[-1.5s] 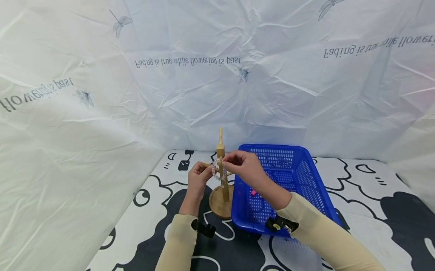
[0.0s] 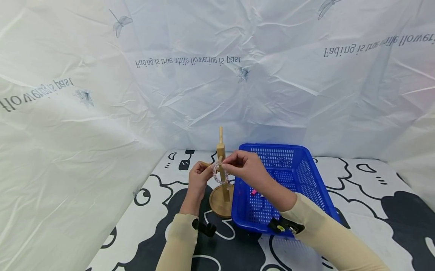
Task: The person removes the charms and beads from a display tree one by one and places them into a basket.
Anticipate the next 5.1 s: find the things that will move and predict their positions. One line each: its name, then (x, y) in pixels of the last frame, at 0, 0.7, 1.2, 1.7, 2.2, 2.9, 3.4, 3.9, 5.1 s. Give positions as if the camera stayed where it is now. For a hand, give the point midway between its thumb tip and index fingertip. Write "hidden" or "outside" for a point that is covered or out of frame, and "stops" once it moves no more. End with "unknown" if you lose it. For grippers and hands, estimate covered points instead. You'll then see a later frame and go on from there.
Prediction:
pale pink bead bracelet: (221, 173) (229, 175) (239, 181) (254, 180) (260, 182) (260, 189) (261, 191) (263, 192) (264, 193)
right hand: (224, 167) (231, 169) (241, 174) (256, 175) (264, 177) (263, 185) (263, 185) (267, 185) (268, 187)

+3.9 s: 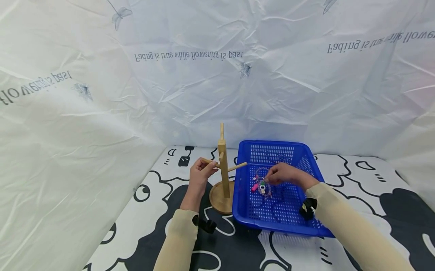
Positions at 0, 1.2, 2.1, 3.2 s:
right hand: (268, 182) (268, 184) (268, 185) (267, 167)

